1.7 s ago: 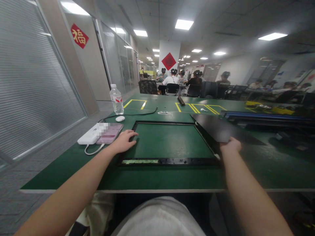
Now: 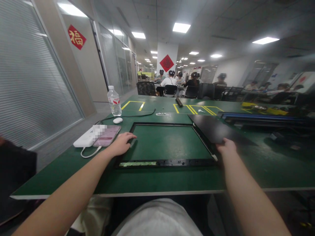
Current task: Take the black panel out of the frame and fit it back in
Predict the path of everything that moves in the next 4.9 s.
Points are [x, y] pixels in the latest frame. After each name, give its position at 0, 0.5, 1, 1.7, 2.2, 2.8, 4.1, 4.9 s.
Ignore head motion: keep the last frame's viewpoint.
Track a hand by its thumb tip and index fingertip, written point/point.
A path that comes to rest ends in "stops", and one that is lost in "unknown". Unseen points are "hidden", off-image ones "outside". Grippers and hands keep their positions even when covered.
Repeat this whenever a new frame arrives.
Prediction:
flat black panel: [217, 128] [213, 124] [197, 121] [176, 129] [169, 128] [158, 129] [163, 133] [164, 135]
left hand: [128, 146]/[137, 139] [129, 145]/[137, 138] [135, 137]/[135, 130] [131, 131]/[133, 127] [126, 127]/[131, 119] [121, 125]/[124, 117] [130, 133]/[129, 125] [132, 136]/[132, 129]
right hand: [221, 137]/[223, 133] [224, 134]/[227, 134] [221, 131]/[221, 128] [212, 133]/[215, 131] [206, 134]/[203, 133] [202, 136]/[198, 133] [209, 132]/[207, 131] [208, 133]/[207, 133]

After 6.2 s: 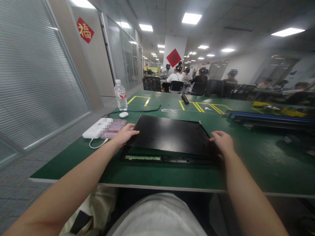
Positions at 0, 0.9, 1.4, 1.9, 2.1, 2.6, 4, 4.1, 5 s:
left hand: [141, 132]/[138, 127] [142, 133]/[137, 128] [141, 130]/[137, 127] [139, 131]/[136, 128] [140, 129]/[137, 126] [139, 133]/[136, 132] [138, 135]/[138, 131] [139, 135]/[139, 129] [138, 154]/[147, 138]

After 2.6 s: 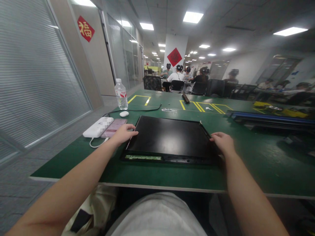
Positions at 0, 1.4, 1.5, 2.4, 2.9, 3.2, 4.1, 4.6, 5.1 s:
left hand: [139, 133]/[136, 131] [139, 134]/[139, 131] [140, 134]/[139, 129] [138, 154]/[147, 138] [137, 153]/[149, 139] [136, 152]/[149, 139] [136, 136]/[143, 132] [132, 136]/[142, 130] [131, 136]/[142, 133]

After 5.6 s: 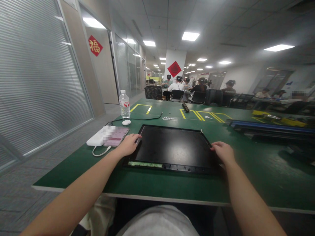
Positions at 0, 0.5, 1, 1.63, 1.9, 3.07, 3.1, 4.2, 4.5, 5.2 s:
flat black panel: [172, 145] [172, 145] [172, 144] [171, 143] [171, 143] [170, 142] [171, 142] [169, 142] [169, 142] [171, 138]
left hand: [133, 144]/[142, 137] [133, 143]/[141, 138] [134, 144]/[140, 139] [139, 140]/[138, 134] [137, 140]/[138, 133] [139, 139]/[143, 133] [139, 139]/[143, 133] [144, 134]/[142, 134] [145, 137]/[143, 134] [145, 136]/[145, 127]

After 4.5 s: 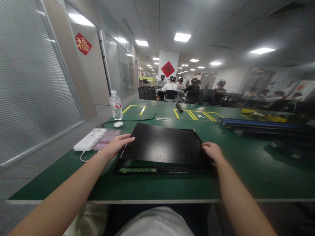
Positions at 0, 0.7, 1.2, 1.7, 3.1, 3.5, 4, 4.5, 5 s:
flat black panel: [163, 142] [164, 138] [163, 137] [172, 134] [217, 133] [219, 136] [217, 134] [214, 133] [213, 134]
left hand: [137, 139]/[136, 136] [137, 138]/[137, 128] [129, 133]/[131, 128] [132, 135]/[134, 130] [135, 146]/[137, 142] stops
right hand: [204, 147]/[201, 146] [204, 143]/[202, 143] [202, 141]/[201, 140] [209, 135]/[202, 137] [233, 142]/[235, 142] [233, 143]/[237, 144] [223, 144]/[228, 143] [218, 145]/[220, 141] [218, 144]/[219, 141]

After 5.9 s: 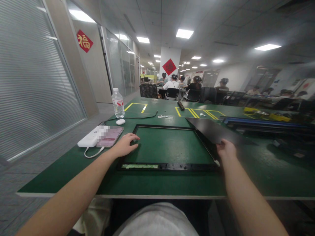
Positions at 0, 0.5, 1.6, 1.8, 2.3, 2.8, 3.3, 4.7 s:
flat black panel: [217, 131] [205, 125] [168, 133] [166, 131] [162, 131] [162, 134] [163, 136] [164, 138]
left hand: [138, 145]/[140, 141] [139, 140]/[139, 134] [131, 131]/[134, 125] [129, 130]/[133, 123] [129, 132]/[133, 122] [133, 134]/[134, 127] [135, 135]/[134, 128] [137, 138]/[137, 131]
right hand: [220, 139]/[223, 138] [221, 135]/[225, 134] [207, 139]/[204, 136] [204, 141]/[200, 136] [208, 139]/[205, 135] [208, 139]/[206, 136] [207, 139]/[206, 137] [207, 140]/[206, 139]

